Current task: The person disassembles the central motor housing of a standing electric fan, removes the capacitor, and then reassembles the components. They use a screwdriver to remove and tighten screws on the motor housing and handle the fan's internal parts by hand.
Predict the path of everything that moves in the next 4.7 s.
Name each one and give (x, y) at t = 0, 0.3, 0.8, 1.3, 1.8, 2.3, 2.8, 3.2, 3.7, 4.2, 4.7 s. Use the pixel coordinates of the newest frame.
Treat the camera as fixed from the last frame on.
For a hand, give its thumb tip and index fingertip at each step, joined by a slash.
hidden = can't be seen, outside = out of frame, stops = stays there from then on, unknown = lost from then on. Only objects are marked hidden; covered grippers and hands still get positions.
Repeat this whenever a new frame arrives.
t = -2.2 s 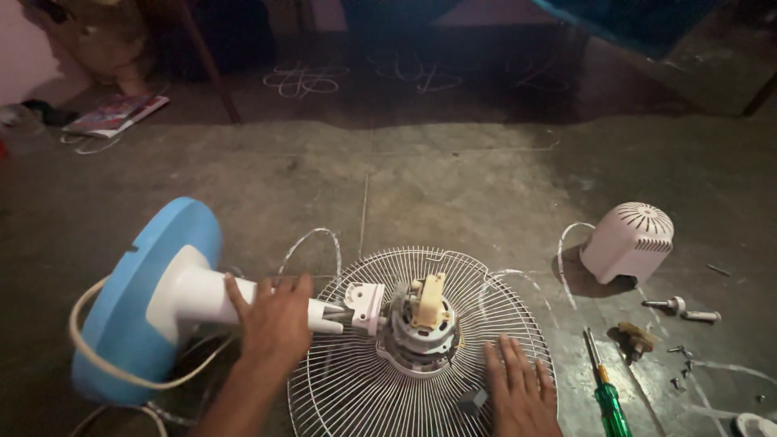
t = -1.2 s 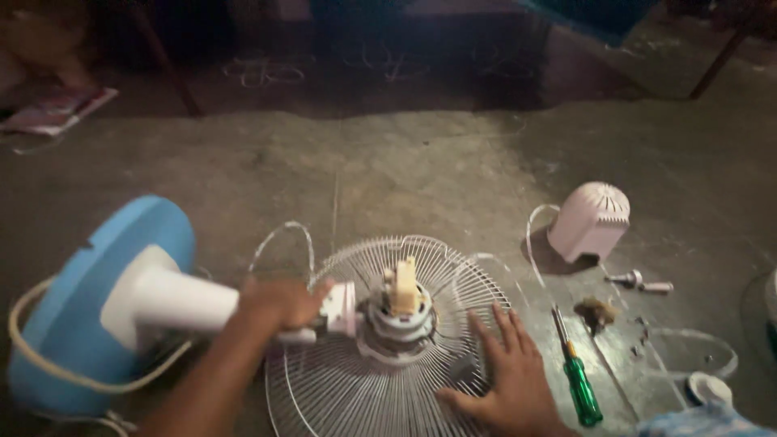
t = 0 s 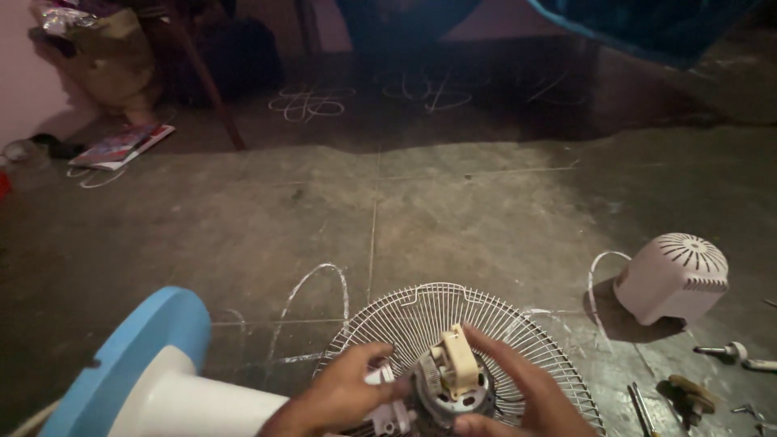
left hand: (402, 386)/(386, 352) (387, 430)/(381, 392) (393, 373)/(386, 358) (406, 375)/(405, 364) (410, 389)/(412, 370) (406, 399)/(406, 373) (416, 392)/(410, 367) (407, 394)/(404, 373) (416, 389)/(407, 375) (415, 394)/(412, 379) (392, 390)/(363, 346)
right hand: (461, 420)/(468, 329) (459, 402)/(459, 338) (458, 402)/(456, 339) (454, 400)/(462, 318) (435, 395)/(419, 361) (436, 397)/(422, 375) (436, 399)/(425, 370) (433, 400)/(422, 376) (434, 403)/(421, 370) (440, 409)/(415, 369) (437, 412)/(413, 365)

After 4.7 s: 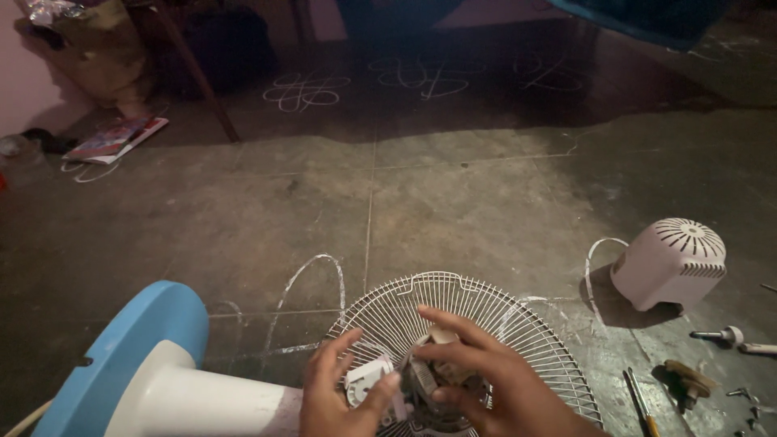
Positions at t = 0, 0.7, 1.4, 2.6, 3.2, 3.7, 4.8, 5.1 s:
left hand: (388, 385)/(359, 341) (377, 406)/(368, 378) (388, 408)/(368, 358) (399, 420)/(386, 341) (394, 426)/(370, 358) (405, 412)/(398, 361) (397, 406)/(391, 374) (403, 408)/(393, 380)
right hand: (432, 407)/(406, 361) (427, 405)/(404, 369) (428, 403)/(411, 360) (428, 389)/(416, 344) (424, 401)/(411, 357) (421, 410)/(410, 368) (424, 410)/(405, 365) (426, 413)/(412, 362)

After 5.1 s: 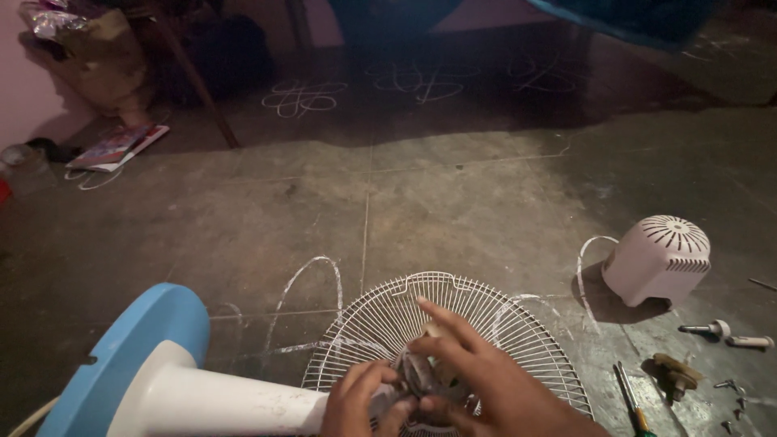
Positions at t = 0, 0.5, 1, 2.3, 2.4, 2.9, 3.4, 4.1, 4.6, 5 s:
blue and white fan stand: (158, 384) (158, 384) (158, 384) (163, 396) (167, 397) (147, 390) stops
fan motor with wire rear grille: (432, 386) (434, 386) (434, 388) (437, 395) (438, 394) (442, 390) (436, 396) (440, 401) (434, 388) (431, 380)
left hand: (403, 405)/(393, 377) (397, 402)/(393, 375) (404, 397)/(392, 376) (390, 434)/(387, 375) (397, 432)/(388, 373) (409, 398)/(404, 366) (411, 401)/(403, 341) (425, 400)/(441, 349) (405, 406)/(437, 342) (402, 390)/(440, 330)
right hand: (422, 407)/(409, 358) (431, 393)/(415, 354) (426, 389)/(413, 357) (435, 409)/(403, 346) (434, 409)/(403, 347) (429, 401)/(413, 351) (427, 418)/(412, 328) outside/(568, 412) outside/(549, 378) (486, 424)/(539, 360)

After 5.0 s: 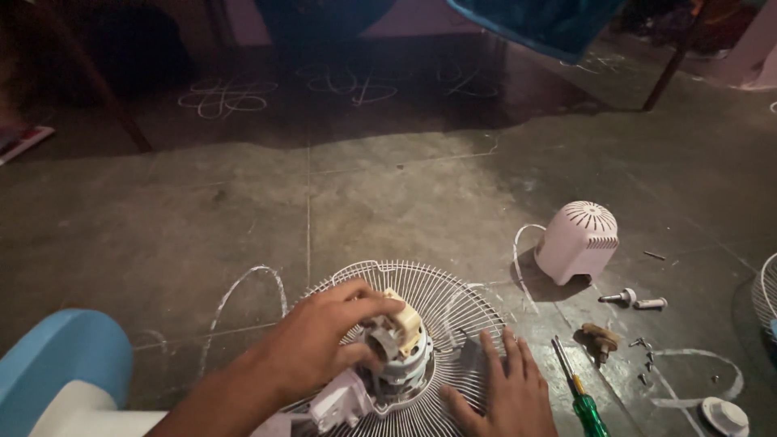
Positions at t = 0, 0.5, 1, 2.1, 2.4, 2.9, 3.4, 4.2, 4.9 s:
fan motor with wire rear grille: (396, 358) (396, 333) (402, 308) (411, 309) (409, 304) (410, 305) (406, 306) stops
left hand: (373, 366)/(405, 305) (394, 341)/(401, 273) (415, 313)/(400, 250) (417, 306)/(392, 247) (419, 300)/(390, 245) (425, 305)/(393, 245) (381, 289)/(380, 247) (377, 287)/(371, 248) (375, 279)/(363, 251)
right hand: (446, 394)/(487, 328) (446, 356)/(469, 293) (450, 323)/(455, 264) (699, 352)/(686, 340) (686, 352)/(678, 343) (671, 356)/(662, 347) (676, 361)/(665, 351) (676, 363)/(664, 355) (698, 366)/(687, 357)

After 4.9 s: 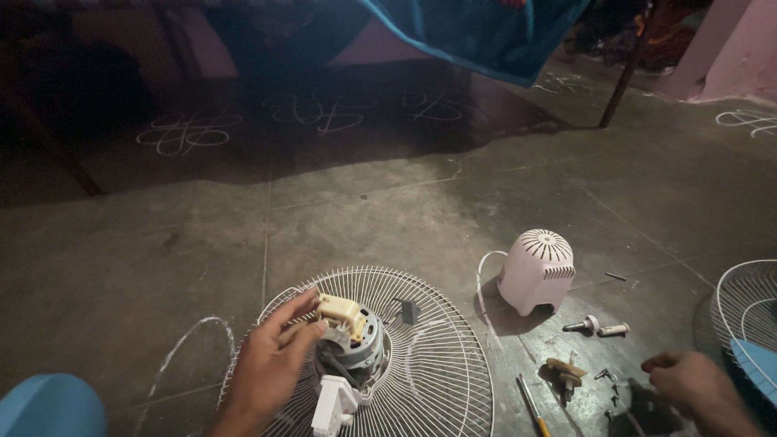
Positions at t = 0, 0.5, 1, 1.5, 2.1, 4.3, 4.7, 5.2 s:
left hand: (322, 325)/(313, 294) (313, 313)/(305, 293) (310, 309)/(301, 291) (351, 342)/(322, 308) (350, 329)/(322, 314) unknown
right hand: (658, 381)/(648, 372) (656, 383)/(648, 374) (653, 382)/(642, 372) (654, 383)/(642, 372) (653, 383)/(642, 373) (610, 377)/(603, 368) (647, 353)/(625, 371) (668, 388)/(657, 376)

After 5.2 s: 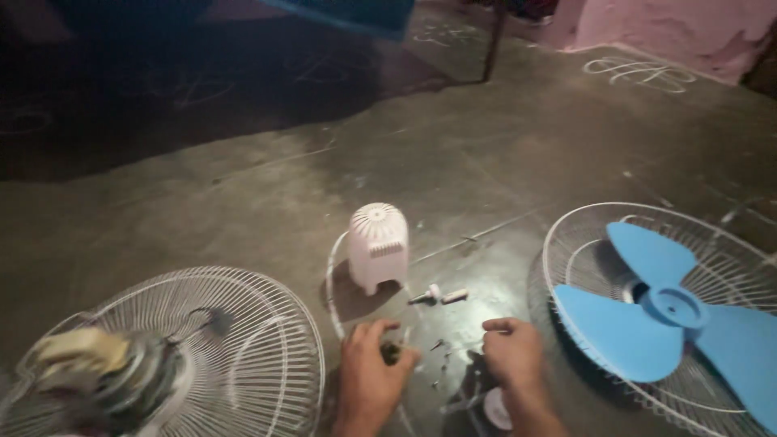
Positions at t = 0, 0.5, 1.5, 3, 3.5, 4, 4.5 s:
small metal screw: hidden hidden hidden hidden (399, 303) (141, 417) outside
small dark fastener: hidden hidden hidden hidden hidden (165, 411) outside
left hand: (411, 355)/(393, 325) (429, 353)/(423, 321) (458, 346)/(456, 340) (426, 341)/(426, 337) (359, 314)/(354, 314) (146, 430)/(149, 402) outside
right hand: (491, 336)/(486, 326) (483, 339)/(481, 326) (472, 334)/(478, 330) (455, 321)/(452, 322) (403, 312)/(404, 309) (159, 433)/(176, 394) outside

